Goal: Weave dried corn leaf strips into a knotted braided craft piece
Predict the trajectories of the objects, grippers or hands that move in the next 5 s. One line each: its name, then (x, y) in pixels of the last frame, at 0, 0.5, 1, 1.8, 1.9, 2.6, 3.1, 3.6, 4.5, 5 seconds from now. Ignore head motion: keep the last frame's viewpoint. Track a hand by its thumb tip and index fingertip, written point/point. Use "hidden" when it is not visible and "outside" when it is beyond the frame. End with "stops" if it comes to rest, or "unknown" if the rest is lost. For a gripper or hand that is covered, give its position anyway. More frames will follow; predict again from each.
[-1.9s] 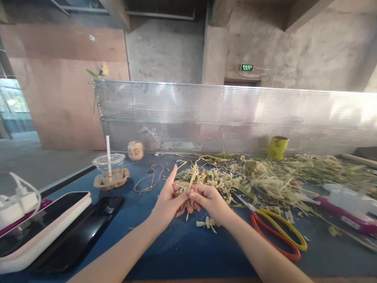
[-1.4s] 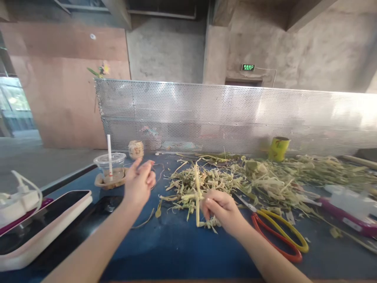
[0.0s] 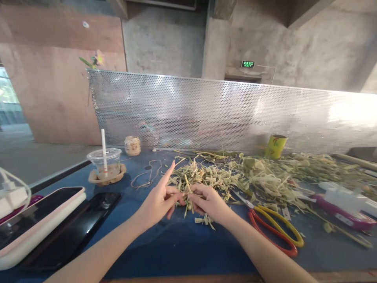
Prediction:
left hand: (183, 191)/(173, 162) (192, 197)/(174, 168) (192, 200)/(177, 172) (193, 190)/(177, 160) (188, 187)/(175, 160) (190, 191)/(174, 157) (190, 192)/(175, 161) (186, 194)/(168, 157) (185, 191)/(170, 158) (186, 191)/(175, 161)
right hand: (188, 195)/(191, 201) (187, 192)/(189, 192) (189, 185)/(188, 189) (194, 184)/(189, 174) (192, 187)/(188, 174) (196, 189)/(193, 169) (196, 183)/(190, 178) (191, 191)/(187, 190) (206, 180)/(217, 154) (212, 186)/(213, 155)

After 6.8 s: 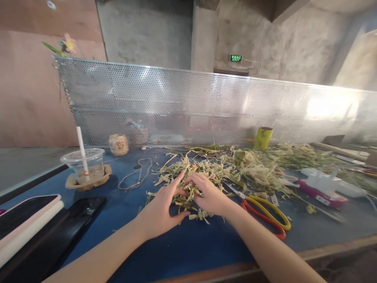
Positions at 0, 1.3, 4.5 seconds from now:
cross-shaped knotted corn leaf piece: (187, 200) (182, 191) (181, 211)
left hand: (185, 209)/(184, 172) (179, 194)/(172, 163) (188, 213)/(174, 169)
right hand: (201, 196)/(185, 189) (182, 200)/(182, 182) (186, 206)/(192, 223)

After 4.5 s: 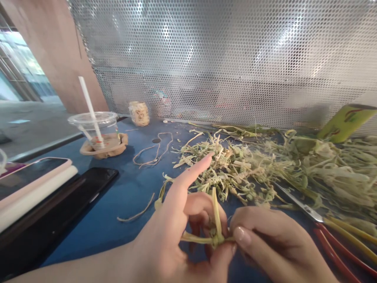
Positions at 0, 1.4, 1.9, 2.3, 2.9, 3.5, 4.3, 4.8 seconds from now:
cross-shaped knotted corn leaf piece: (217, 236) (213, 205) (207, 187) (205, 187) (198, 176) (206, 186) hidden hidden
long green corn leaf strip: hidden hidden hidden hidden (311, 179) (350, 165) (235, 221) (230, 248)
left hand: (228, 239)/(208, 151) (211, 238)/(212, 167) (209, 209)/(210, 159) (210, 200)/(205, 152) (204, 183)/(196, 147) (205, 187)/(205, 145) (220, 183)/(203, 147) (220, 196)/(209, 148)
right hand: (228, 229)/(237, 263) (235, 189)/(241, 224) (230, 201)/(224, 190) (274, 184)/(265, 181) (322, 191)/(311, 185) (376, 162)/(356, 155) (241, 215)/(253, 230) (222, 234)/(239, 248)

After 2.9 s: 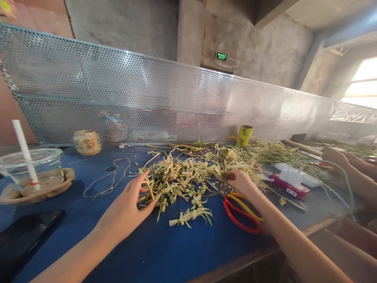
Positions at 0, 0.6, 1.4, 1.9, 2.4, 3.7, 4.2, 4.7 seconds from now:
cross-shaped knotted corn leaf piece: (151, 193) (157, 198) hidden hidden hidden hidden hidden (161, 204)
long green corn leaf strip: (224, 175) (232, 163) (169, 211) (164, 226) (166, 234) (156, 218) (153, 232) (212, 158)
left hand: (155, 196)/(148, 171) (156, 199)/(153, 168) (158, 191)/(151, 170) (157, 198)/(154, 170) (160, 208)/(164, 177) (153, 195)/(134, 160) (149, 191)/(136, 162) (127, 177)/(122, 155)
right hand: (229, 181)/(225, 179) (238, 160)/(234, 158) (174, 206)/(179, 212) (159, 220)/(170, 224) (167, 216)/(182, 234) (158, 192)/(158, 198) (152, 212)/(149, 222) (229, 149)/(223, 151)

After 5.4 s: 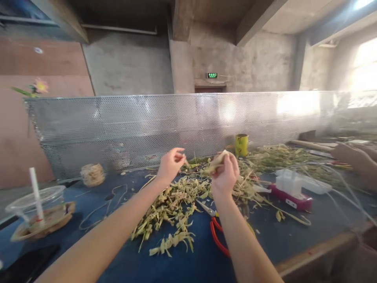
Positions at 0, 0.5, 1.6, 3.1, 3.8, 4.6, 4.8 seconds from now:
long green corn leaf strip: (217, 162) (187, 174) (143, 241) (152, 254) (147, 261) (151, 245) (151, 245)
left hand: (184, 155)/(186, 149) (180, 158)/(185, 154) (140, 219)/(144, 197) (137, 231)/(144, 196) (132, 249)/(148, 203) (140, 232)/(142, 200) (140, 229)/(140, 195)
right hand: (226, 155)/(223, 158) (185, 168)/(184, 160) (144, 218)/(137, 217) (149, 228)/(137, 231) (141, 238)/(137, 243) (145, 226)/(141, 231) (146, 225)/(142, 232)

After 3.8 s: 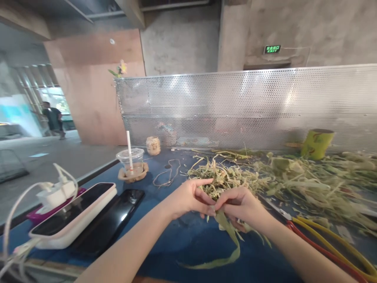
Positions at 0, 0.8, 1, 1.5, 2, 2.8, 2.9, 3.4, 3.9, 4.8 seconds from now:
long green corn leaf strip: (230, 232) (226, 218) (228, 219) (221, 213) (225, 222) (223, 218) (223, 221) (231, 219) (231, 218) (227, 212)
left hand: (217, 216)/(215, 179) (217, 202)/(207, 174) (218, 201)/(206, 170) (212, 192)/(212, 164) (218, 198)/(209, 168) (219, 201)/(208, 174) (219, 200)/(208, 173) (222, 198)/(220, 174) (223, 201)/(212, 174) (222, 197)/(213, 164)
right hand: (220, 209)/(216, 212) (218, 199)/(214, 202) (220, 198)/(216, 203) (217, 189)/(221, 204) (217, 199)/(222, 209) (219, 200)/(221, 210) (218, 197)/(225, 212) (223, 197)/(227, 205) (224, 200)/(226, 206) (221, 195)/(225, 204)

